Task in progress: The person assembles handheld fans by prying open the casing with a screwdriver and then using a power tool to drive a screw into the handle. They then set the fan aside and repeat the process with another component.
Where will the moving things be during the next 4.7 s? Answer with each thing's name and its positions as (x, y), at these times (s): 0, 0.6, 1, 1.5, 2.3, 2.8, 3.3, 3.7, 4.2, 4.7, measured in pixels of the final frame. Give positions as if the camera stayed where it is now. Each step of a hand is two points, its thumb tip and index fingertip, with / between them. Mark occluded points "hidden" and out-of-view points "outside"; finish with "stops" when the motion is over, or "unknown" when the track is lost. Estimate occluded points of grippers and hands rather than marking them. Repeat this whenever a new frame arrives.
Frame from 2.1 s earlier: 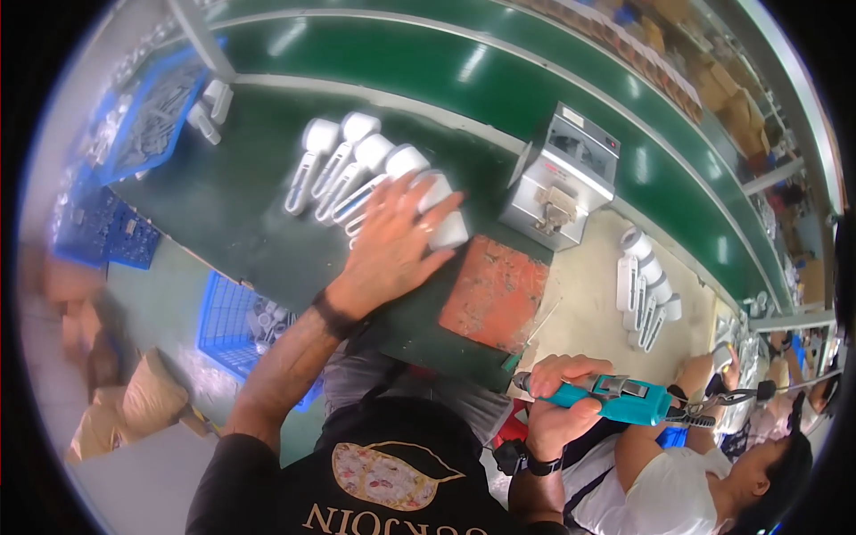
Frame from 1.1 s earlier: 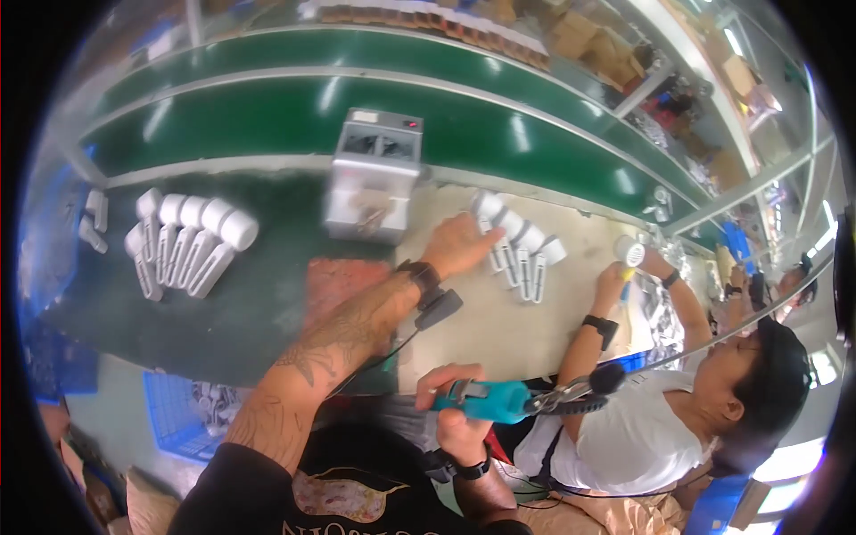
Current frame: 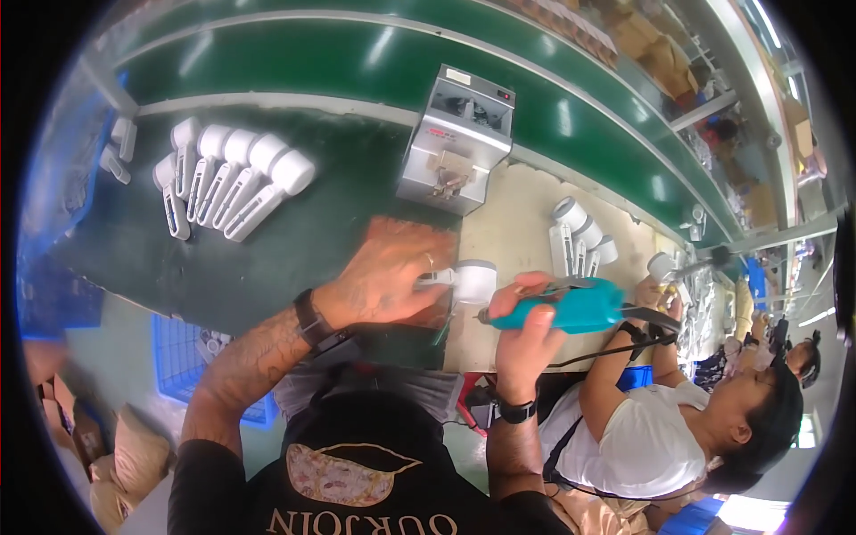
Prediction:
teal electric screwdriver: (564, 309) (515, 140) (545, 204) (537, 227) (530, 150) (539, 190) (542, 249) (505, 260) (567, 313) (496, 355)
white handheld fan: (452, 280) (433, 267) (443, 271) (441, 271) (436, 268) (441, 272) (443, 266) (438, 266) (453, 308) (296, 179)
left hand: (438, 283)/(445, 265) (445, 286)/(450, 249) (441, 283)/(448, 247) (440, 286)/(450, 243) (442, 285)/(446, 249) (434, 275)/(444, 248) (435, 275)/(448, 241) (428, 281)/(446, 247) (416, 309)/(430, 286) (282, 197)/(290, 170)
right hand: (538, 302)/(517, 277) (489, 125)/(476, 129) (508, 179)/(491, 180) (509, 212)/(491, 211) (500, 130)/(484, 134) (506, 173)/(487, 179) (512, 239)/(493, 230) (464, 257)/(464, 258) (529, 300)/(510, 284) (463, 369)/(469, 343)

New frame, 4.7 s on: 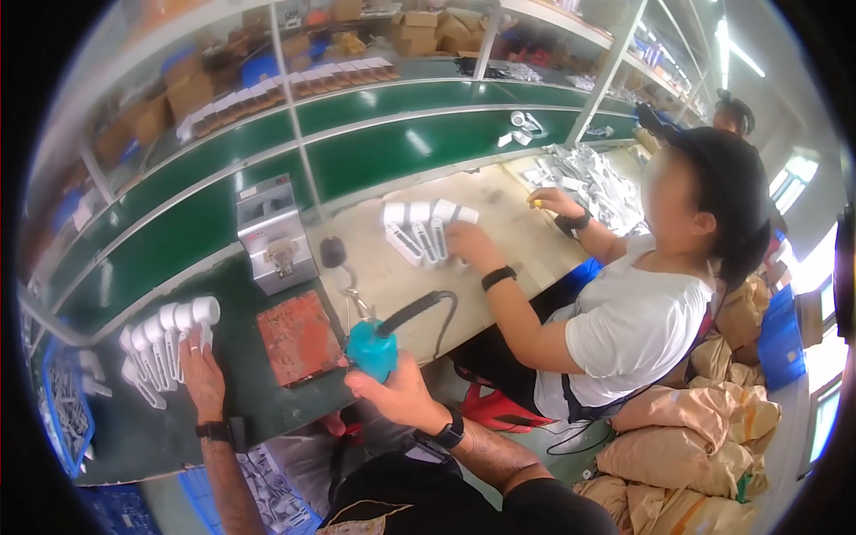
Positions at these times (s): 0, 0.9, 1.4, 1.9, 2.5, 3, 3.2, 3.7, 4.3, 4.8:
teal electric screwdriver: (372, 352) (342, 350) (288, 358) (300, 367) (338, 334) (464, 275) (487, 265) (438, 293) (350, 319) (308, 224)
white handheld fan: (397, 231) (397, 231) (397, 231) (397, 231) (397, 231) (397, 231) (383, 229) (383, 249) (308, 323) (324, 322)
left hand: (205, 348)/(198, 327) (206, 347)/(194, 332) (213, 352)/(201, 337) (208, 349)/(198, 333) (194, 350)/(184, 337) (353, 285)/(348, 259) (404, 246)/(388, 233) (390, 250)/(372, 245) (316, 335)/(306, 310) (321, 336)/(315, 316)
right hand: (350, 377)/(347, 356) (324, 379)/(323, 369) (270, 380)/(266, 368) (284, 389)/(278, 358) (325, 357)/(318, 344) (446, 282)/(428, 276) (480, 270)/(455, 265) (420, 304)/(415, 291) (334, 332)/(338, 317) (301, 213)/(290, 231)

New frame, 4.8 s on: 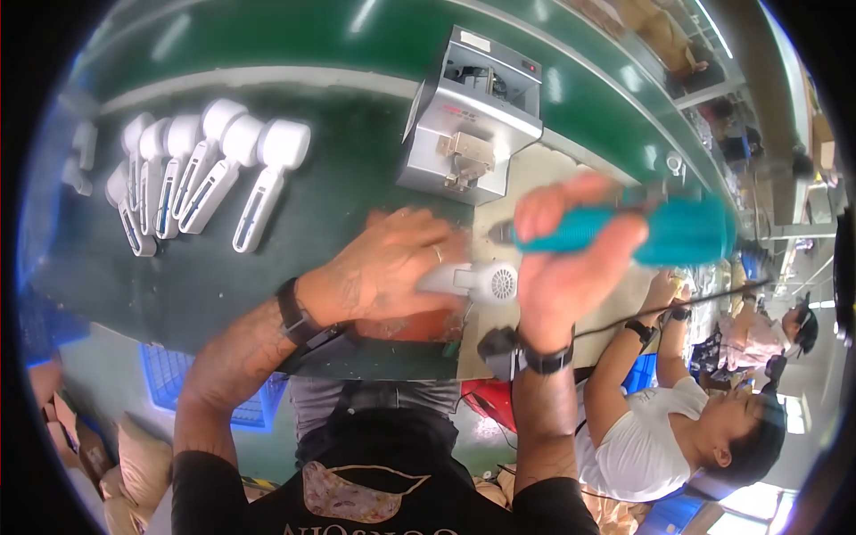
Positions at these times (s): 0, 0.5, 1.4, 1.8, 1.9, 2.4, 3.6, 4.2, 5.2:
teal electric screwdriver: (626, 231) (570, 128) (588, 241) (601, 218) (607, 180) (581, 167) (579, 331) (570, 189) (570, 189)
white handheld fan: (468, 281) (450, 274) (459, 276) (467, 274) (469, 274) (457, 275) (463, 276) (369, 141) (395, 161)
thin manual screwdriver: (458, 335) (458, 335) (458, 335) (458, 335) (458, 335) (458, 335) (458, 335) (463, 319) (434, 293)
left hand: (448, 288)/(455, 258) (451, 296)/(462, 255) (451, 292)/(460, 243) (450, 290)/(456, 251) (447, 288)/(454, 252) (442, 284)/(453, 251) (432, 289)/(456, 249) (358, 169)/(371, 148) (394, 215)/(377, 162)
right hand: (645, 223)/(562, 179) (538, 114)/(499, 117) (551, 241)/(520, 223) (570, 198)/(532, 187) (563, 152)/(528, 147) (541, 154)/(510, 145) (523, 342)/(542, 281) (435, 349)/(461, 326) (439, 322)/(439, 287)

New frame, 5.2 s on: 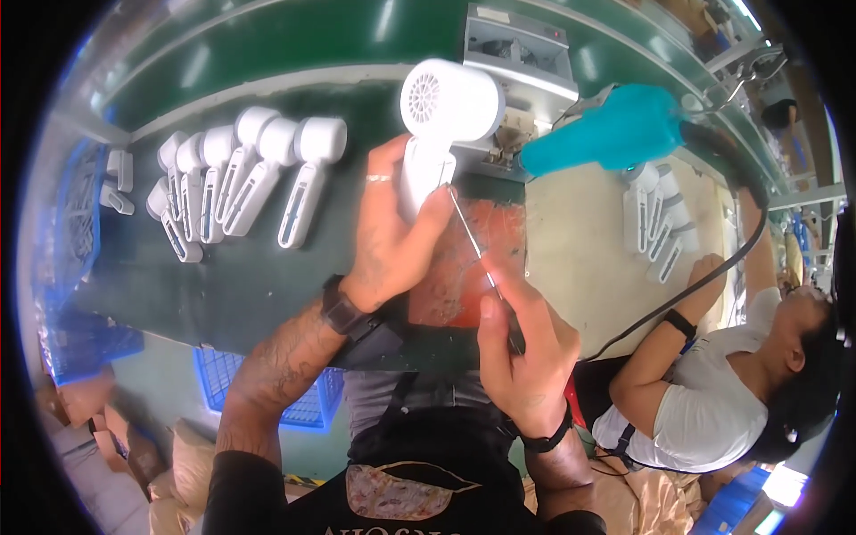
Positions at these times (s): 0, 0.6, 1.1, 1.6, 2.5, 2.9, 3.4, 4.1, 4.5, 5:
teal electric screwdriver: (609, 134) (609, 134) (609, 134) (609, 134) (647, 223) (674, 335) (674, 301) (651, 265) (651, 271) (685, 396)
white handheld fan: (435, 140) (442, 144) (460, 155) (429, 135) (460, 157) (529, 265) (529, 260) (525, 255) (516, 274) (343, 190)
thin manual screwdriver: (487, 270) (481, 257) (501, 270) (525, 300) (517, 324) stops
left hand: (440, 195)/(417, 144) (452, 196)/(427, 147) (457, 202)/(443, 156) (427, 170)/(431, 141) (455, 184)/(443, 143) (503, 275)/(532, 230) (510, 274)/(519, 235) (506, 272)/(516, 234) (502, 285)/(518, 253) (355, 210)/(348, 168)
right hand: (495, 303)/(492, 265) (492, 301)/(488, 260) (504, 298)/(501, 258) (533, 314)/(540, 287) (621, 225)/(613, 172) (666, 343)/(636, 267) (663, 316)/(625, 231) (608, 259)/(586, 232) (616, 273)/(591, 252) (660, 421)/(629, 358)

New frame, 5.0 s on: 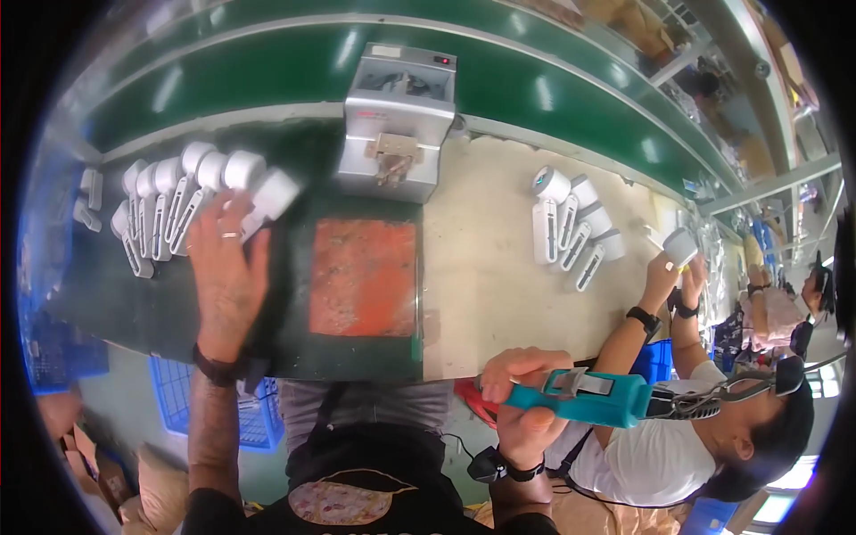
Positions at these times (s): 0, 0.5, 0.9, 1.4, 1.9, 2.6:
teal electric screwdriver: (582, 396) (538, 401) (545, 350) (550, 325) (554, 296) (514, 141)
white handheld fan: (547, 213) (544, 206) (503, 252) (423, 292) (429, 288) (426, 275)
left hand: (267, 232)/(259, 196) (555, 219)/(535, 202) (481, 265)/(483, 243) (407, 298)/(409, 270) (410, 305)/(410, 275) (410, 287)/(412, 252)
right hand: (546, 421)/(519, 360) (482, 414)/(486, 364) (505, 365)/(502, 315) (530, 344)/(494, 278) (516, 300)/(503, 257) (479, 125)/(447, 113)

